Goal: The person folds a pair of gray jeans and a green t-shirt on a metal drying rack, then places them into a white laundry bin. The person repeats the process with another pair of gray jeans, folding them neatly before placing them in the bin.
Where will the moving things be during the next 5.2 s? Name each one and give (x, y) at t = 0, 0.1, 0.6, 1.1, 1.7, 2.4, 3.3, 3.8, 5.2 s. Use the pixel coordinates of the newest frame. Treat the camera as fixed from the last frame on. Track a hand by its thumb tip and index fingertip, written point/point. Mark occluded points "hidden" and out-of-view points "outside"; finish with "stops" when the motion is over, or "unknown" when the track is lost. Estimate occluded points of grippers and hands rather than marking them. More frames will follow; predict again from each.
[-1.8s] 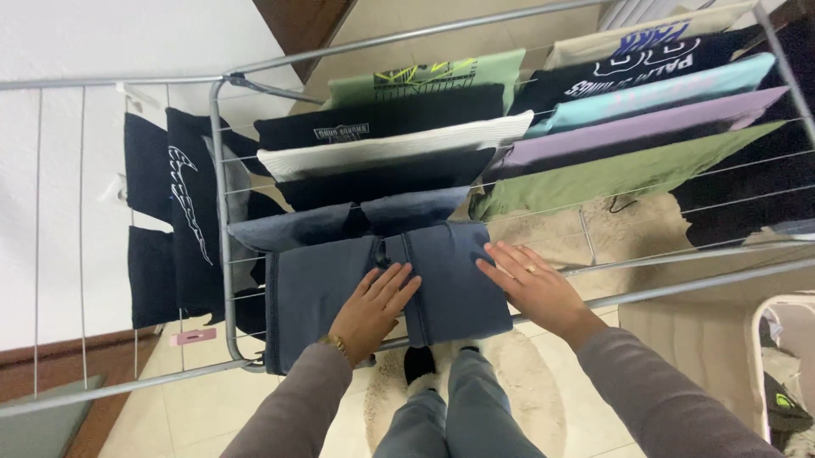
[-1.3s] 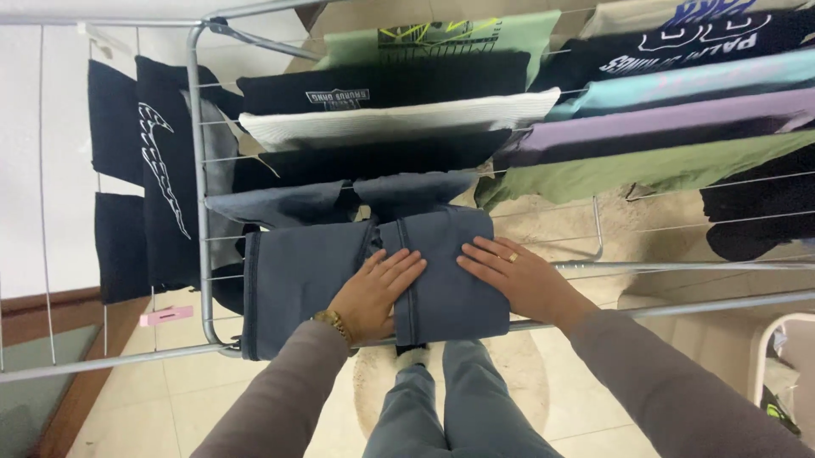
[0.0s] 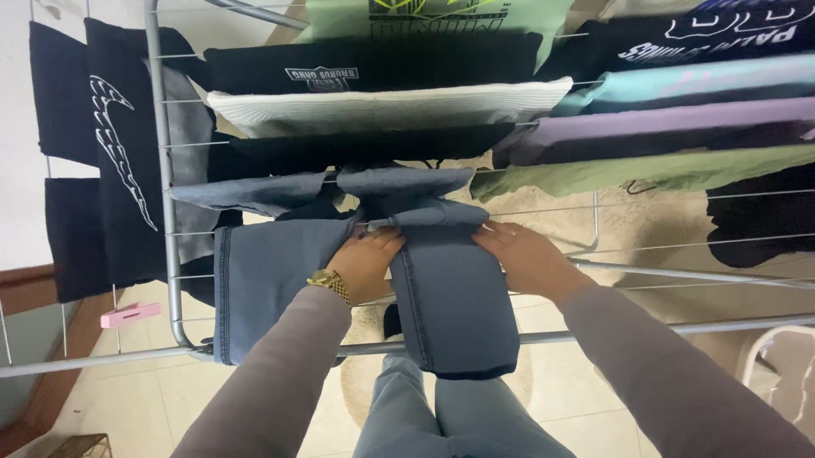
blue-gray jeans: (397, 261) (400, 261) (382, 248) (384, 240) (375, 233) (366, 230) (352, 221) (346, 249) (319, 251)
left hand: (396, 283)/(406, 237) (397, 286)/(406, 239) (391, 327)/(421, 271) (398, 272)/(410, 250) (401, 262)/(423, 243) (400, 254)/(393, 245) (356, 266)/(363, 251) (278, 288)/(289, 273) (251, 289)/(264, 258)
right hand: (497, 269)/(475, 240) (496, 276)/(475, 240) (488, 320)/(468, 278) (481, 261)/(462, 252) (484, 244)/(469, 236) (466, 250)/(490, 255) (471, 220)/(487, 221) (436, 233)/(438, 238) (329, 316)/(307, 273)

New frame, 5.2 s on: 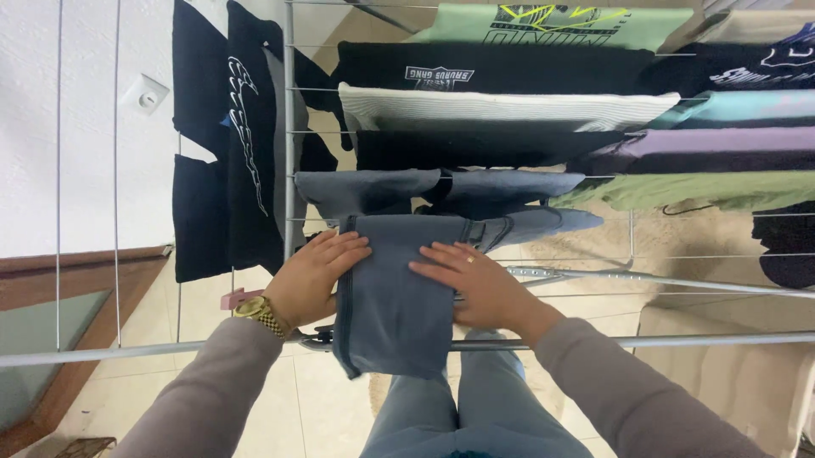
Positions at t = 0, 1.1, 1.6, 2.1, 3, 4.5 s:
blue-gray jeans: (427, 248) (417, 252) (428, 255) (427, 252) (437, 227) (453, 227)
left hand: (357, 283)/(371, 253) (357, 256)/(379, 235) (380, 295)/(393, 237) (383, 264)/(390, 252) (384, 245)/(376, 216) (364, 243)/(351, 259)
right hand: (434, 314)/(413, 270) (429, 291)/(411, 257) (436, 256)/(431, 244) (439, 247)/(429, 230) (456, 245)/(453, 241) (474, 241)/(480, 231)

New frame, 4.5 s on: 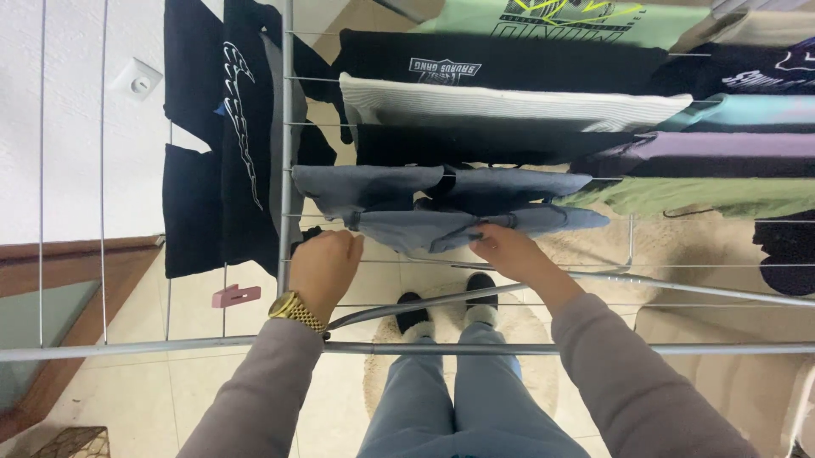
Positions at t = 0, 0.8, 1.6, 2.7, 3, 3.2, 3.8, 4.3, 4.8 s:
blue-gray jeans: (452, 229) (448, 229) (441, 229) (451, 230) (463, 225) (468, 225) (464, 227) (448, 221) (453, 218)
left hand: (361, 244)/(347, 259) (342, 223)/(338, 221) (326, 248)/(322, 249) (490, 256)/(474, 243) (499, 244)/(480, 238) (497, 236)/(485, 242) (472, 247)/(460, 249) (461, 239)/(452, 248) (457, 242)/(457, 231)
right hand: (472, 244)/(479, 233) (468, 225)/(469, 229) (450, 244)/(456, 243) (582, 241)/(589, 235) (595, 235)/(594, 234) (598, 233)/(592, 234) (574, 251)/(573, 252) (558, 250)/(556, 261) (518, 242)/(521, 232)

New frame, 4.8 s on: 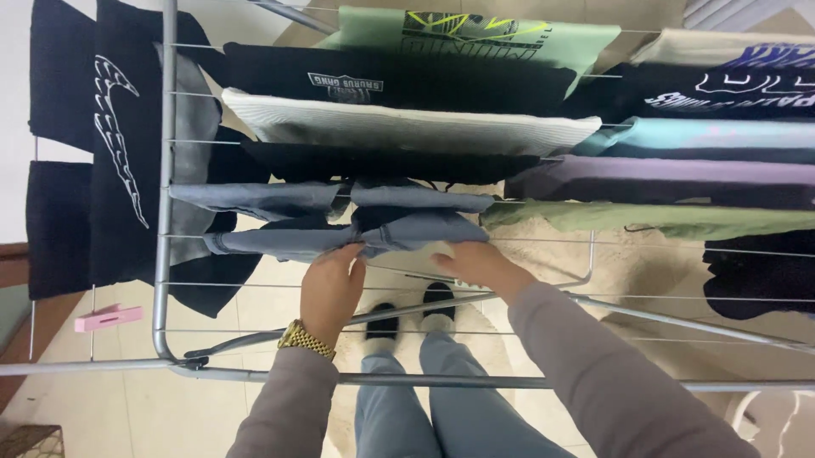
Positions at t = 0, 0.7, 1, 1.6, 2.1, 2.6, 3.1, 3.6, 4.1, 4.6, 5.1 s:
blue-gray jeans: (363, 235) (363, 244) (367, 261) (336, 187) (336, 187) (336, 187) hidden hidden hidden hidden hidden
dark green garment with neon logos: (755, 455) (755, 455) (755, 455) (755, 455) (755, 455) (755, 455) (755, 455) (737, 416) (773, 429) outside outside
left hand: (360, 261)/(363, 249) (366, 272)/(371, 262) (381, 295)/(390, 282) (568, 399)/(575, 378) outside outside outside outside outside outside outside
right hand: (431, 259)/(443, 246) (437, 260)/(438, 248) (470, 280)/(469, 264) (671, 427)/(669, 400) outside outside outside outside outside outside outside

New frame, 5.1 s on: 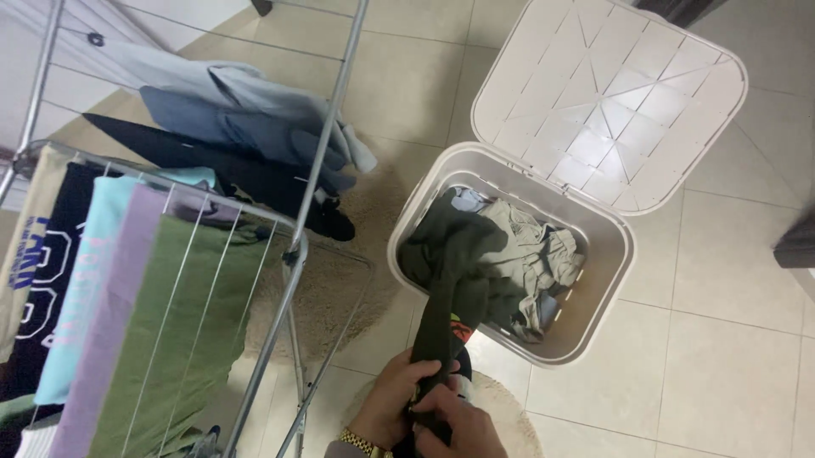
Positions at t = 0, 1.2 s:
dark green garment with neon logos: (448, 282) (339, 450)
left hand: (442, 363)/(450, 354) outside
right hand: (421, 428)/(421, 415) (433, 364)/(405, 332)

